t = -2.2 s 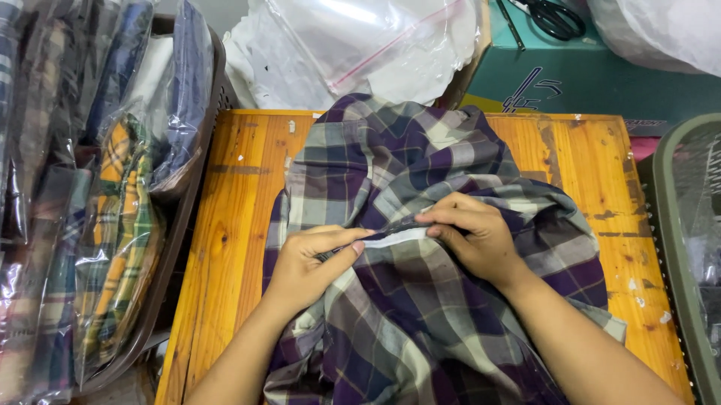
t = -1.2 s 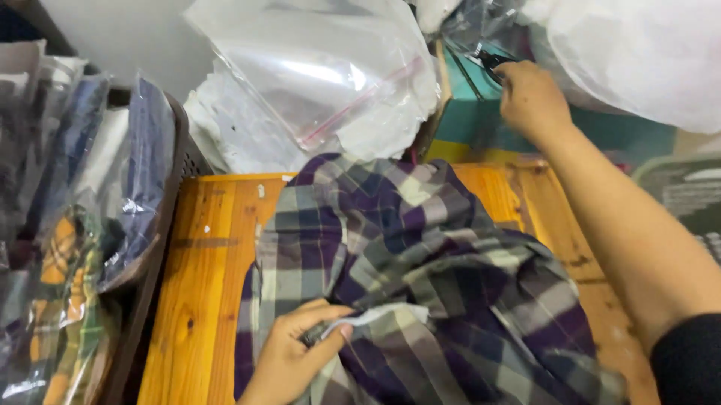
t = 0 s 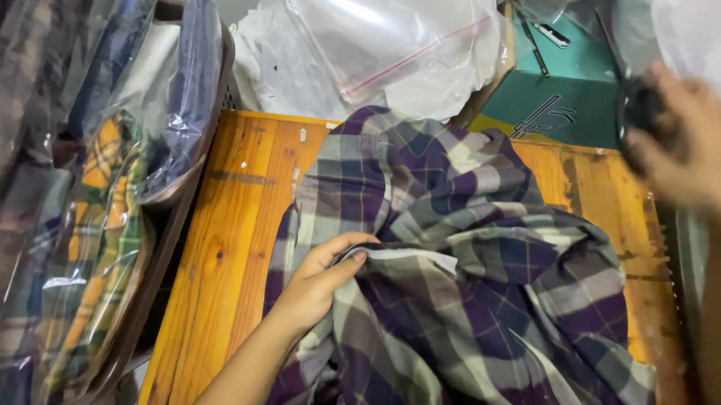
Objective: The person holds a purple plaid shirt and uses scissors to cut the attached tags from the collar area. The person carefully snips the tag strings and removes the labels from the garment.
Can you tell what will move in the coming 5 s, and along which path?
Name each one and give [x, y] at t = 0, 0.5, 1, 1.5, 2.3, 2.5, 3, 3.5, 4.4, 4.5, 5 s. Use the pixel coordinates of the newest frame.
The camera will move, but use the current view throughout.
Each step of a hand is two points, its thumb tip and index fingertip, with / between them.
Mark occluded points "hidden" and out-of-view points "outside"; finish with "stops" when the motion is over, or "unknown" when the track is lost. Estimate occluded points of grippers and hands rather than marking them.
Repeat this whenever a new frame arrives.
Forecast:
purple plaid shirt: [439, 270] [445, 298] [465, 317] [460, 318] [461, 318] [461, 317] [455, 313] [449, 312] stops
black scissors: [633, 96] [487, 246] [503, 288] [498, 315] [516, 328] [514, 337] [488, 340] [505, 334] [487, 293] [486, 286] [465, 266]
left hand: [364, 252]/[378, 245] [379, 264]/[396, 255] [401, 312]/[408, 279] [399, 291]/[416, 284] [414, 301]/[433, 293] [416, 302]/[435, 294] [400, 306]/[399, 296] [410, 312]/[409, 292] [419, 305]/[424, 303] [420, 306]/[420, 309] [435, 320]/[429, 321]
right hand: [634, 139]/[654, 71] [438, 260]/[466, 238] [438, 268]/[475, 268] [437, 289]/[472, 291] [443, 304]/[490, 295] [441, 304]/[488, 300] [434, 298]/[466, 310] [435, 306]/[482, 303] [439, 280]/[469, 279] [437, 281]/[446, 258] [423, 289]/[444, 262]

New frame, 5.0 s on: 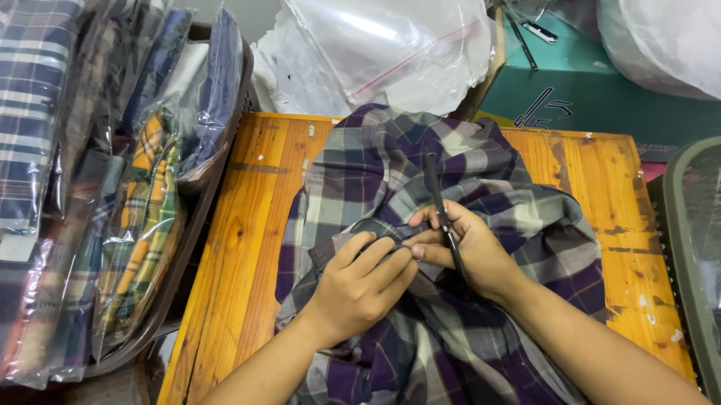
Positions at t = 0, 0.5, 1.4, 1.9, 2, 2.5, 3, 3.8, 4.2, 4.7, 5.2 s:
black scissors: [444, 223] [449, 220] [453, 223] [453, 245] [457, 247] [462, 236] [455, 243] [451, 265] stops
left hand: [412, 259]/[409, 265] [409, 266]/[414, 271] [411, 284]/[410, 259] [395, 272]/[400, 250] [401, 272]/[401, 250] [409, 270]/[405, 254] [383, 255]/[377, 241] [394, 267]/[391, 263] [393, 269]/[389, 267] [390, 267]/[388, 254] [393, 270]/[390, 258]
right hand: [414, 252]/[432, 228] [416, 245]/[438, 225] [416, 250]/[434, 220] [413, 259]/[444, 244] [414, 258]/[447, 247] [418, 258]/[449, 241] [442, 293]/[431, 218] [453, 305]/[417, 259] [461, 301]/[415, 267] [453, 294]/[414, 268] [458, 298]/[423, 275]

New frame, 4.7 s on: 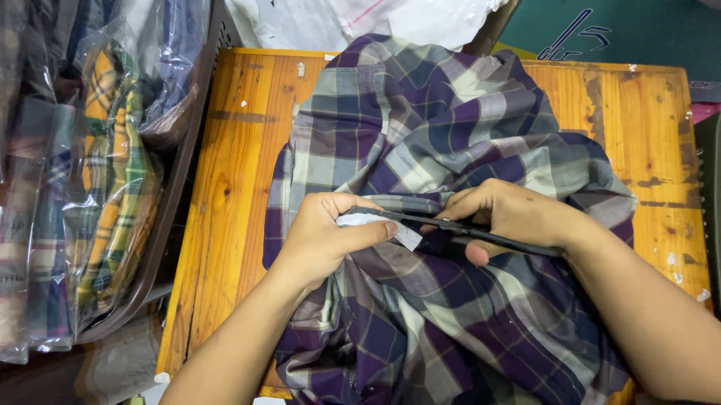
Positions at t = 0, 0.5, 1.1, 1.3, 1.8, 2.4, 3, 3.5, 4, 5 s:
black scissors: [462, 228] [459, 228] [459, 232] [457, 232] [458, 231] [463, 236] [487, 204] [454, 214] [448, 232] [468, 213]
left hand: [395, 230]/[392, 214] [398, 234]/[395, 220] [396, 238]/[391, 223] [399, 237]/[393, 225] [402, 238]/[396, 225] [404, 248]/[398, 232] [399, 245]/[393, 220] [415, 248]/[410, 232] [416, 248]/[409, 233] [402, 234]/[405, 219]
right hand: [468, 263]/[422, 230] [472, 266]/[431, 237] [484, 278]/[430, 243] [477, 277]/[427, 246] [470, 279]/[438, 247] [497, 273]/[444, 244] [532, 233]/[453, 215] [417, 235]/[434, 220] [409, 239]/[425, 238] [428, 227]/[445, 223]

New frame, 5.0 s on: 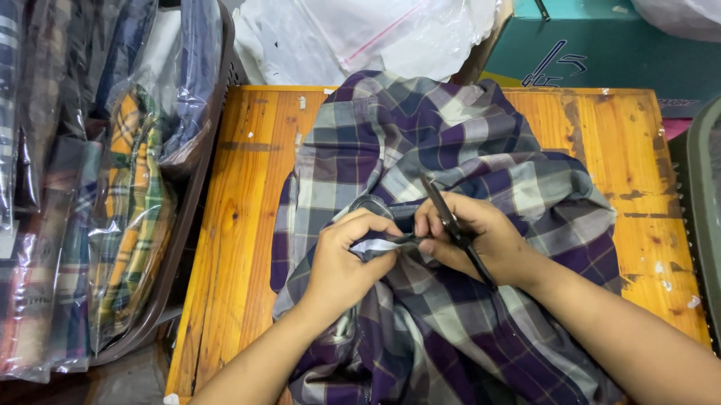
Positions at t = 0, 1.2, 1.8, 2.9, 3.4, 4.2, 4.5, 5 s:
black scissors: [455, 228] [451, 234] [451, 242] [456, 233] [456, 228] [460, 230] [457, 232] [474, 219]
left hand: [397, 250]/[399, 235] [397, 235]/[401, 244] [399, 237]/[401, 246] [400, 237]/[400, 246] [419, 259]/[409, 235] [410, 263]/[406, 241] [391, 239]/[387, 234] [371, 240]/[378, 245]
right hand: [420, 242]/[435, 238] [409, 237]/[431, 239] [412, 244]/[422, 240] [413, 237]/[431, 236] [415, 229]/[429, 231] [420, 238]/[439, 239] [422, 238]/[442, 243] [434, 217]/[456, 225]

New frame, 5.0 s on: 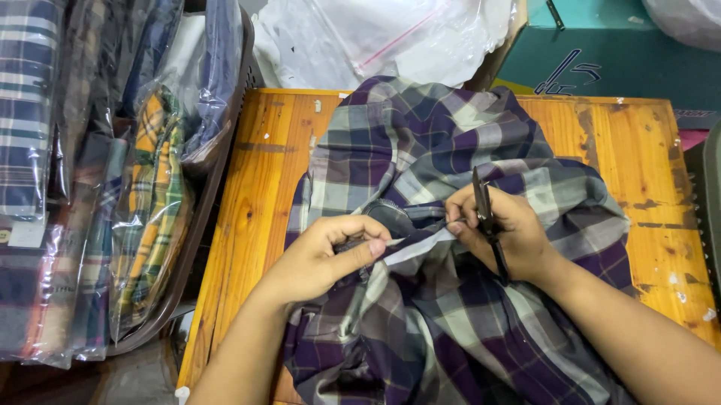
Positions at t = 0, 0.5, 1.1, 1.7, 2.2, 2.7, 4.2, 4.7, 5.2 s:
black scissors: [488, 223] [494, 227] [502, 234] [485, 236] [478, 243] [484, 254] [471, 229] [475, 216] [462, 237]
left hand: [386, 241]/[393, 246] [366, 216]/[387, 215] [390, 253]/[396, 229] [401, 258]/[415, 238] [394, 264]/[420, 250] [393, 233]/[410, 241] [425, 260]/[412, 221] [389, 217]/[386, 204] [395, 230]/[392, 217]
right hand: [448, 220]/[469, 228] [451, 224]/[477, 233] [454, 233]/[483, 240] [442, 240]/[469, 243] [435, 251]/[462, 251] [439, 248]/[466, 257] [436, 236]/[452, 239] [454, 281]/[455, 215] [442, 290]/[433, 223]

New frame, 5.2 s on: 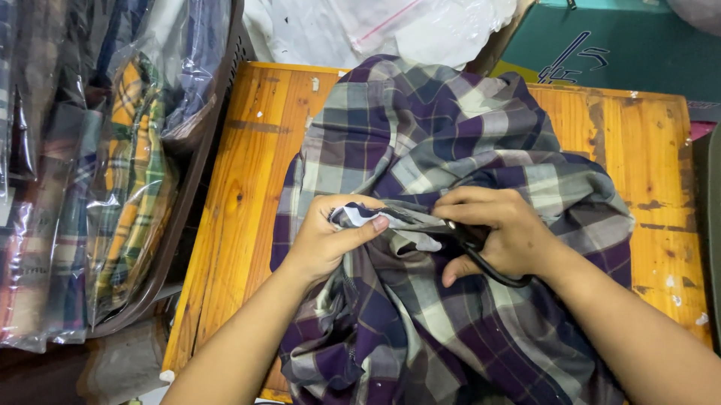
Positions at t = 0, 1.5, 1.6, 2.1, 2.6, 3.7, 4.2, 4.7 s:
left hand: [390, 223]/[388, 209] [383, 211]/[381, 199] [378, 205]/[374, 194] [374, 206]/[369, 200] [380, 211]/[376, 203] [378, 215]/[373, 206] [388, 223]/[383, 212] [397, 241]/[388, 228]
right hand: [436, 287]/[430, 217] [427, 281]/[437, 217] [428, 275]/[437, 215] [434, 268]/[433, 211] [435, 276]/[431, 218] stops

